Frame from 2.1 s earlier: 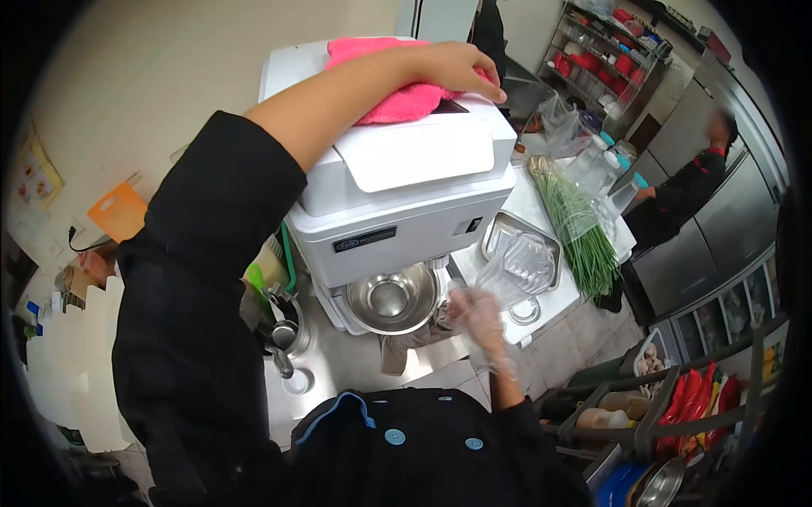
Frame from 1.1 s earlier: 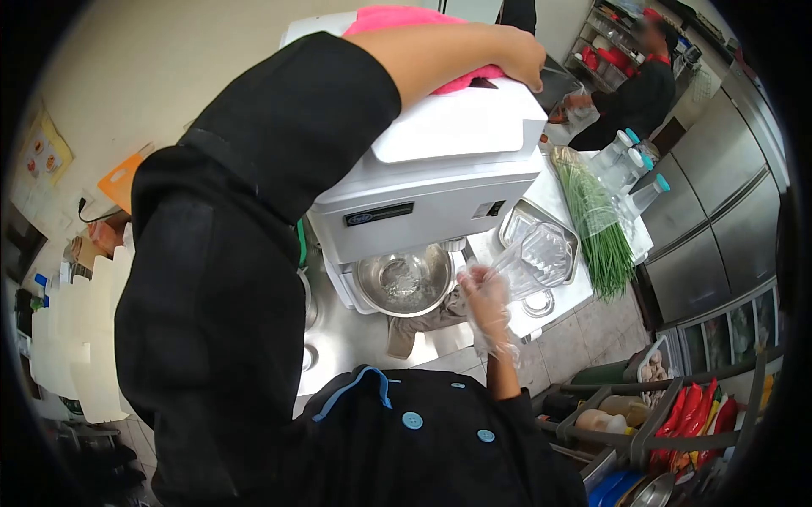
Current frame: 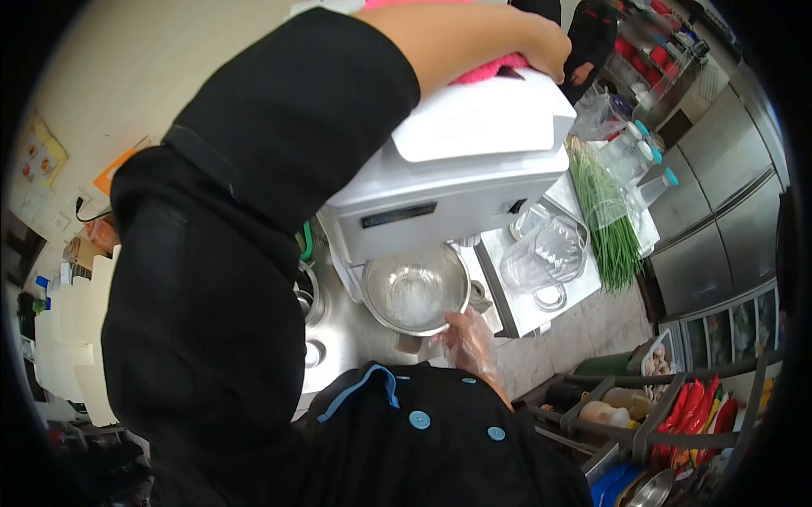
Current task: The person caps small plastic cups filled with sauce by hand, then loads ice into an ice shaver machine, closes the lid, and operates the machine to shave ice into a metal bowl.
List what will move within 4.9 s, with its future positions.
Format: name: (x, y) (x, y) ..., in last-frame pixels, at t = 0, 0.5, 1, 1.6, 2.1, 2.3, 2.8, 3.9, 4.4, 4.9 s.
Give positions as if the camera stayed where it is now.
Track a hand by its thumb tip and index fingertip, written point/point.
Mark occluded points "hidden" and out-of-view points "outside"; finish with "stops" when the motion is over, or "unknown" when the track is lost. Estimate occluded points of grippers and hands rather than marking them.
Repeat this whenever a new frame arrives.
round stainless steel bowl: (416, 289) (430, 283) (430, 286) (419, 286) (413, 283) (418, 283) (419, 280) (394, 284) (407, 286) (406, 283)

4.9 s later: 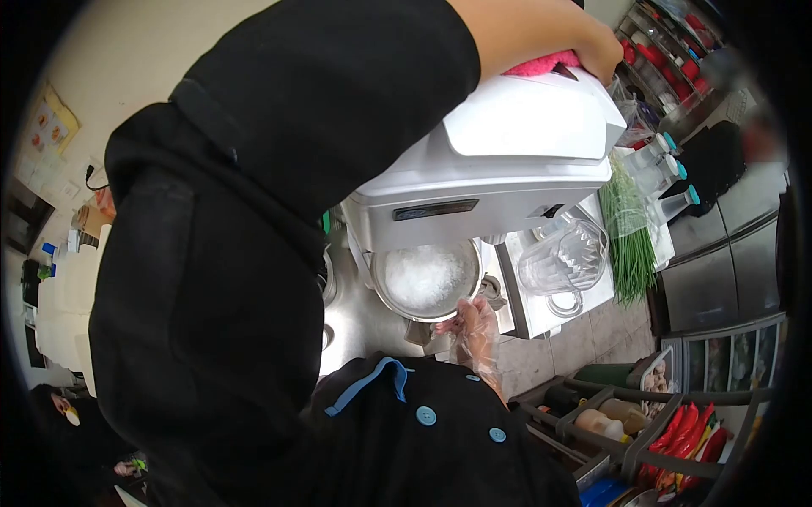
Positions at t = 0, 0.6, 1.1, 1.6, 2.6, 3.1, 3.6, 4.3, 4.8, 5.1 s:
right hand: (464, 299)/(465, 305) (470, 297)/(467, 302) (466, 299)/(463, 303) (481, 295)/(469, 304) (474, 297)/(464, 307) (468, 299)/(465, 306) (529, 260)/(530, 263) (553, 223)/(563, 223) (543, 238)/(543, 244) (524, 242)/(529, 248)

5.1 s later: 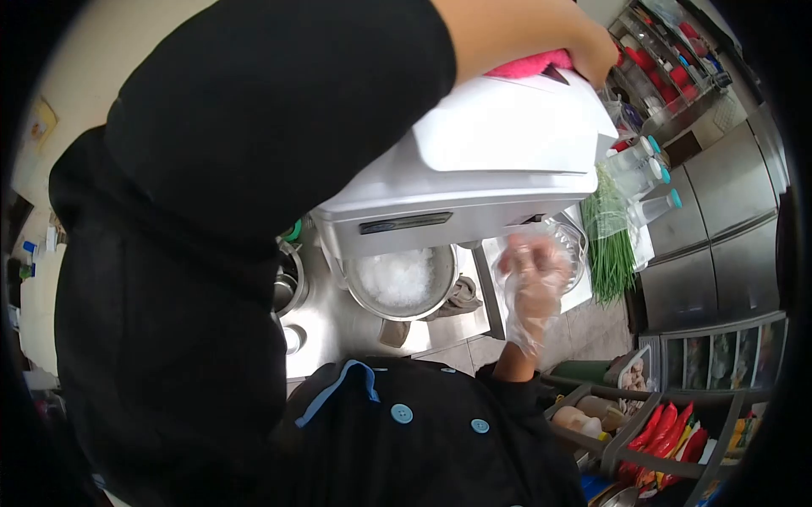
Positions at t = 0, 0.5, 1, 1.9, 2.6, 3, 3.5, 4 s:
round stainless steel bowl: (401, 278) (445, 296) (616, 268) (613, 268) (615, 270) (618, 259) (571, 294) (411, 270)
right hand: (502, 248)/(507, 255) (484, 318)/(486, 306) (643, 291)/(650, 280) (643, 281)/(651, 272) (639, 279)/(650, 268) (628, 281)/(635, 269) (602, 322)/(606, 316) (463, 282)/(474, 280)

